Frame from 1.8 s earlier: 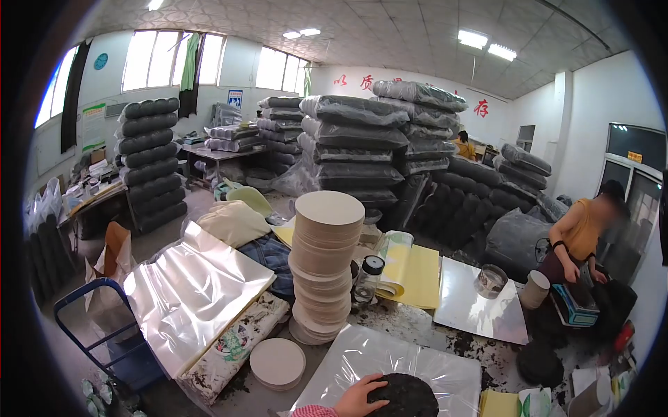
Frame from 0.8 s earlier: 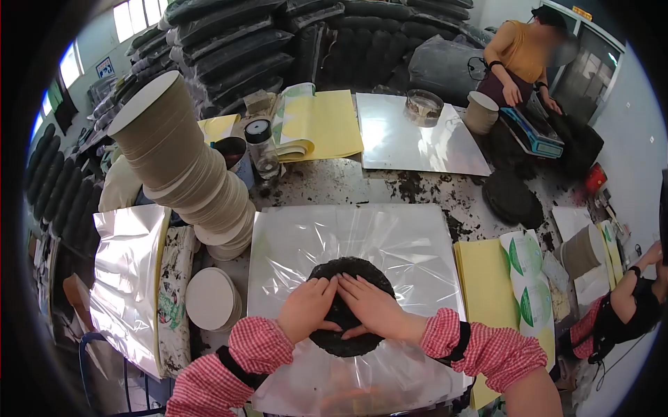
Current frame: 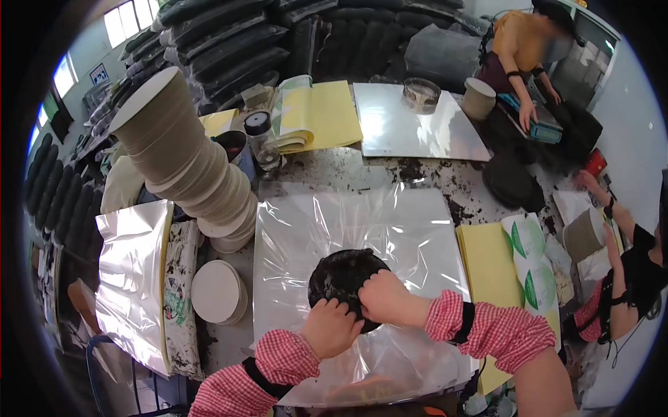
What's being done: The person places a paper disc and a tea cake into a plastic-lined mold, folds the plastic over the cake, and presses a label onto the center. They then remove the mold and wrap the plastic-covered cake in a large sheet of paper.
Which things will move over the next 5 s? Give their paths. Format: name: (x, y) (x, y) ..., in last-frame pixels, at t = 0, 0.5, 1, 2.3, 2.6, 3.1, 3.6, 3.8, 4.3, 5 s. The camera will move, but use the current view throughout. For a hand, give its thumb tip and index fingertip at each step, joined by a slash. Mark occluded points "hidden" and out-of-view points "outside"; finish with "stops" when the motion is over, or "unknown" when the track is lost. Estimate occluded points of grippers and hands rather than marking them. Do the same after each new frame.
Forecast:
round green label: (540, 289) (540, 289) (540, 289) (540, 289) (540, 289) (540, 289) (544, 282) (542, 282) (541, 283) (353, 299)
left hand: (358, 331)/(348, 322) (334, 270)/(333, 252) (244, 310)/(245, 300) (355, 316)/(343, 291) (355, 308)/(345, 284) (364, 315)/(353, 279) (361, 319)/(354, 280) (358, 321)/(354, 281) (357, 320)/(353, 280) (369, 319)/(367, 292)
right hand: (367, 310)/(371, 302) (363, 263)/(363, 253) (488, 273)/(481, 258) (368, 287)/(356, 285) (352, 287)/(355, 281) (369, 296)/(371, 294) (519, 294)/(522, 292) (523, 296)/(527, 295) (529, 290)/(533, 292) (373, 342)/(379, 295)

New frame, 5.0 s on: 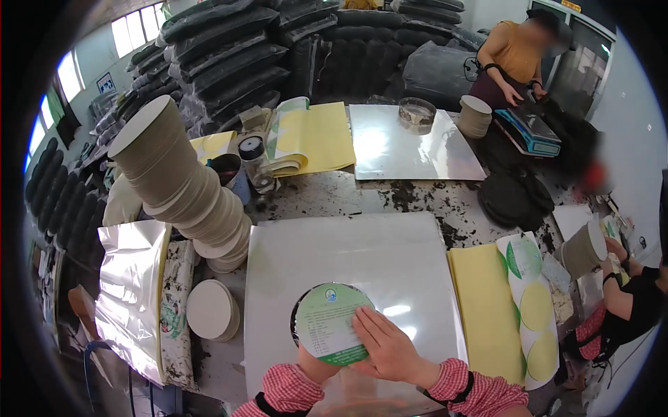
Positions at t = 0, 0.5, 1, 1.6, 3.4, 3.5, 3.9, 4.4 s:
metal ring mold: (332, 325) (332, 325) (386, 347) (342, 368) (345, 313) stops
dark round tea cake: hidden hidden hidden hidden (506, 196) (506, 196) (508, 195) (465, 204)
white paper disc: (210, 309) (210, 309) (210, 309) (210, 309) (210, 308) (208, 308) (207, 307) (331, 308)
left hand: (354, 342)/(352, 316) (293, 327)/(285, 302) (371, 374)/(373, 343) (301, 387)/(295, 372) (230, 339)/(215, 320) (225, 335)/(207, 313) (220, 332)/(207, 313) (315, 345)/(325, 327)
right hand: (356, 365)/(363, 320) (314, 349)/(307, 310) (321, 352)/(314, 311) (338, 384)/(327, 366) outside/(390, 409) outside/(420, 415) (486, 218)/(493, 204) (468, 226)/(463, 207)

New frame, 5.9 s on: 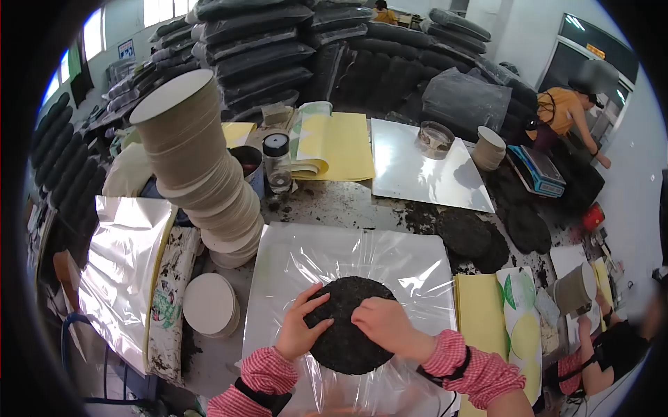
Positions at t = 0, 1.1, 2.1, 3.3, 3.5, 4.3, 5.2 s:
round green label: (519, 291) (519, 291) (519, 291) (519, 291) (519, 291) (521, 288) (558, 283)
label backing sheet: (523, 336) (523, 336) (523, 336) (523, 336) (523, 336) (523, 336) (527, 303)
left hand: (330, 324)/(328, 296) (348, 351)/(340, 343) (347, 361)/(344, 340) (359, 328)/(357, 308) (367, 338)/(364, 305) unknown
right hand: (354, 327)/(357, 317) (365, 337)/(372, 332) (376, 360)/(403, 312) (368, 325)/(370, 319) (364, 324)/(365, 314) (507, 295)/(511, 295) (551, 278)/(550, 281)

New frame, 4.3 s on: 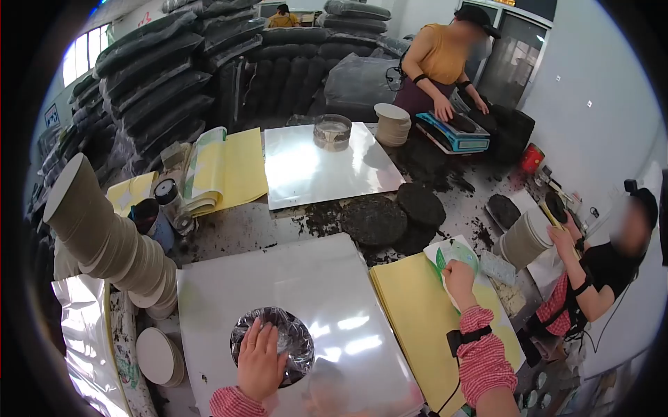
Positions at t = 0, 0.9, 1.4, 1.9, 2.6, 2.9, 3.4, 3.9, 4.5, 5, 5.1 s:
metal ring mold: (272, 348) (272, 348) (272, 348) (275, 347) (313, 406) (288, 403) (287, 399) outside (264, 350) stops
round green label: (457, 260) (486, 251) (265, 351) (269, 349) outside hidden hidden hidden hidden hidden hidden
label backing sheet: (480, 297) (467, 273) (474, 300) stops
clear plastic sheet: hidden (272, 346) (267, 346) (270, 348) outside hidden hidden hidden hidden hidden hidden
dark round tea cake: hidden (272, 348) (270, 347) (270, 348) outside hidden hidden hidden hidden hidden hidden
white paper disc: (156, 355) (156, 355) (156, 355) (156, 355) (156, 355) (156, 355) (156, 355) (156, 355) (156, 355) (155, 350) (199, 343)
clear plastic sheet: (292, 328) (292, 328) (292, 328) (292, 328) (292, 328) (292, 328) (286, 343) (285, 340) (277, 344) stops
right hand: (444, 270)/(449, 268) (480, 245)/(480, 249) (285, 383)/(282, 335) (260, 376)/(239, 342) (248, 409)/(234, 387) outside/(287, 395) outside/(310, 405) outside outside/(305, 397) (386, 245)/(379, 223) (389, 232)/(387, 215)

